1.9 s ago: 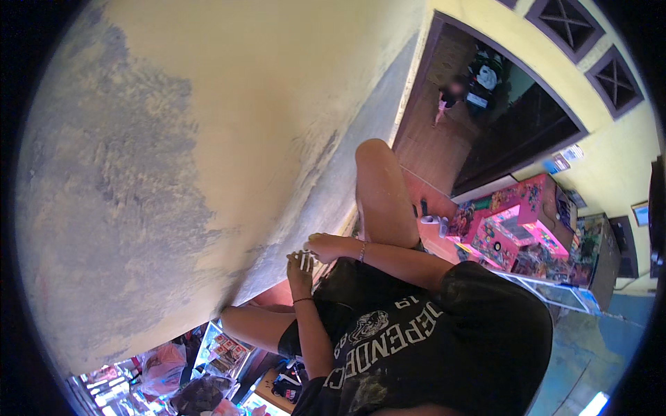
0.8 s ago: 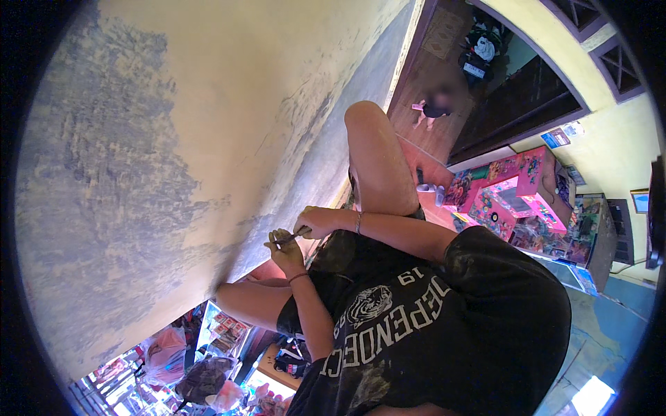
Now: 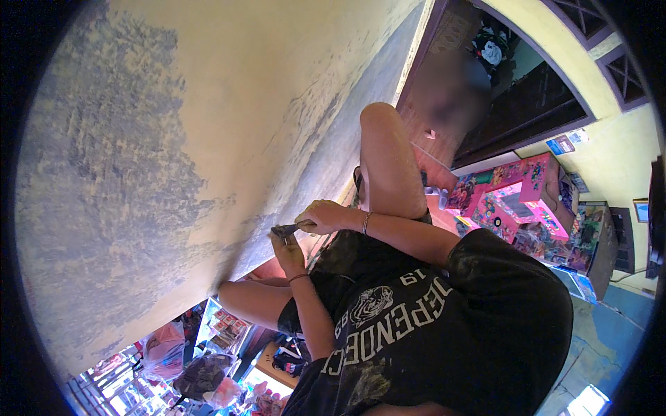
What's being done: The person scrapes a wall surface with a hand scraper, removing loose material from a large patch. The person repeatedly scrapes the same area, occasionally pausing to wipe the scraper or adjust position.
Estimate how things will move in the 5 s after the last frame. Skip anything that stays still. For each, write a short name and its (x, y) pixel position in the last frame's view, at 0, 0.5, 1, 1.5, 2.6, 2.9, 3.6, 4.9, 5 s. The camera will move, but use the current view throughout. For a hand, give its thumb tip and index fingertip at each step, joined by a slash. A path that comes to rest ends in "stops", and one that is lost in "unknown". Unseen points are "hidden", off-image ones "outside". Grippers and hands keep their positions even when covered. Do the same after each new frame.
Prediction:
metal scraper with wooden handle: (296, 226) (295, 221) (300, 211) (237, 142) (261, 131) (258, 128) (260, 133) stops
left hand: (285, 230)/(278, 227) (292, 226)/(293, 220) (275, 208)/(282, 209) (212, 157)/(222, 155) (238, 126)/(257, 128) (234, 123)/(252, 130) (240, 123)/(260, 133) (235, 120)/(257, 130) (235, 119)/(255, 130)
right hand: (301, 230)/(305, 226) (304, 224)/(311, 218) (318, 229)/(316, 216) (255, 156)/(248, 149) (280, 152)/(258, 123) (281, 151)/(256, 123) (279, 156)/(254, 127) stops

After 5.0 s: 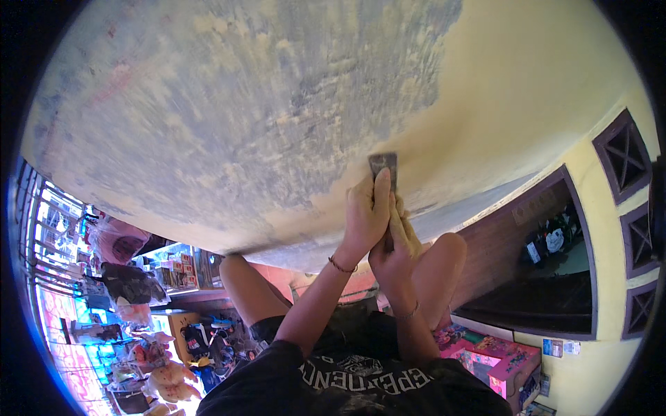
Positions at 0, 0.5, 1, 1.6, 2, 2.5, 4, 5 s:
metal scraper with wooden handle: (388, 198) (392, 191) (394, 185) (392, 199) (403, 177) (426, 228) (459, 214) (392, 213)
left hand: (383, 171)/(387, 191) (387, 165)/(390, 187) (387, 161)/(390, 183) (391, 166)/(392, 184) (402, 140)/(396, 157) (345, 260)/(342, 259) (359, 297)/(357, 294) (348, 297)/(343, 296)
right hand: (380, 224)/(391, 190) (382, 223)/(397, 187) (385, 219)/(397, 184) (384, 226)/(396, 194) (395, 207)/(407, 172) (410, 239)/(422, 228) (417, 204)/(434, 186) (381, 218)/(407, 203)

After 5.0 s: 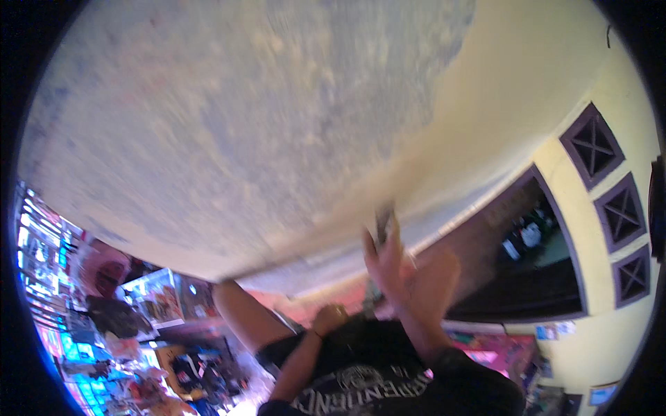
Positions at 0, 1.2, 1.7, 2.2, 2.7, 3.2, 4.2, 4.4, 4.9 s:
metal scraper with wooden handle: (383, 227) (433, 161) (438, 163) (541, 163) (487, 165) (445, 147) (385, 140) (389, 136) (400, 128)
left hand: (341, 314)/(336, 313) (227, 236)/(224, 241) (235, 238)/(232, 242) (238, 244)/(236, 248) (259, 260)/(257, 263) (347, 301)/(342, 304) (348, 294)/(344, 294) stops
right hand: (374, 232)/(396, 216) (418, 180)/(435, 166) (403, 177)/(421, 162) (499, 179)/(505, 158) (443, 180)/(419, 161) (436, 183)/(405, 160) (396, 158)/(372, 156) (397, 154)/(373, 146) (408, 155)/(390, 130)

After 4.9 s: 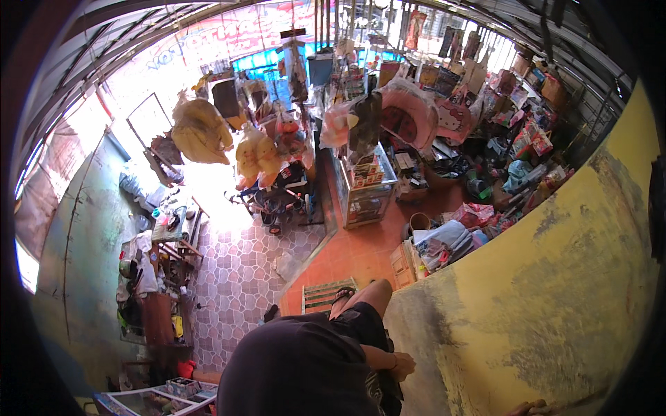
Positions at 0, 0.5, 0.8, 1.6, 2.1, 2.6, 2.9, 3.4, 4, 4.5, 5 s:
metal scraper with wooden handle: (557, 407) (586, 379) hidden hidden hidden hidden hidden hidden hidden hidden hidden
left hand: (401, 376)/(400, 372) (401, 371)/(399, 367) (478, 357)/(485, 357) unknown
right hand: outside/(554, 400) (564, 400)/(567, 383) unknown

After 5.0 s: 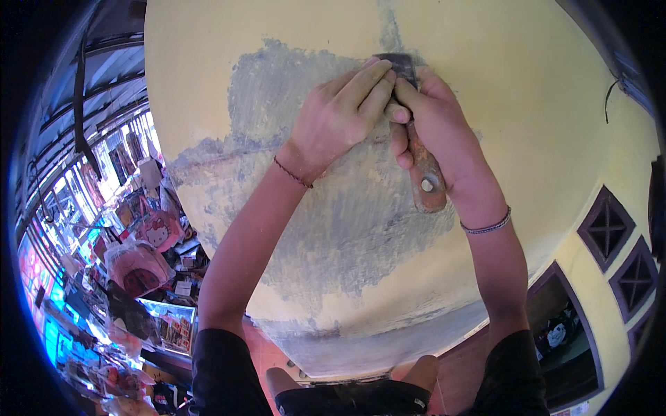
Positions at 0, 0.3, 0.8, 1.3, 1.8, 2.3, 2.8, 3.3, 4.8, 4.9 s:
metal scraper with wooden handle: (412, 127) (412, 125) (403, 124) (400, 118) (402, 109) (402, 92) (403, 107) (404, 101) (400, 79) (403, 85)
left hand: (378, 95)/(389, 74) (374, 91)/(382, 74) (370, 86)/(380, 70) (369, 79)/(381, 60) (366, 75)/(377, 56) (364, 66)/(373, 49) (367, 70)/(379, 54) (366, 58)/(376, 43) (382, 66)/(378, 47) (391, 77)/(389, 54)
right hand: (394, 75)/(390, 85) (392, 75)/(395, 88) (390, 73)/(387, 87) (386, 71)/(378, 78) (387, 64)/(377, 73) (387, 55)/(379, 68) (388, 57)/(381, 67) (388, 48)/(376, 52) (393, 126)/(405, 80) (397, 133)/(403, 91)

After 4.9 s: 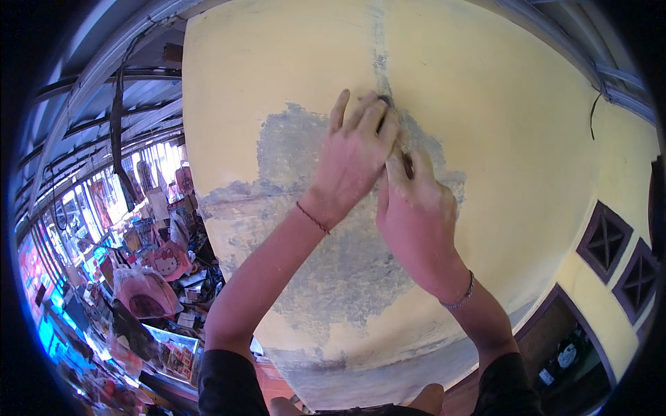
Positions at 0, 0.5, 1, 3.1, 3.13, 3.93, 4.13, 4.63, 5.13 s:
metal scraper with wooden handle: (395, 140) (407, 133) (418, 126) (396, 137) (399, 138) (403, 122) (395, 116) (398, 125) (396, 117)
left hand: (386, 133)/(385, 114) (395, 133)/(398, 106) (399, 123)/(402, 96) (381, 135)/(384, 113) (382, 135)/(385, 112) (384, 116)/(395, 90) (378, 118)/(384, 93) (381, 121)/(390, 98) (381, 113)/(388, 91)
right hand: (392, 180)/(395, 145) (409, 169)/(407, 140) (421, 156)/(414, 128) (402, 173)/(396, 147) (402, 173)/(396, 147) (403, 153)/(401, 126) (397, 152)/(393, 121) (400, 153)/(398, 127) (402, 148)/(398, 125)

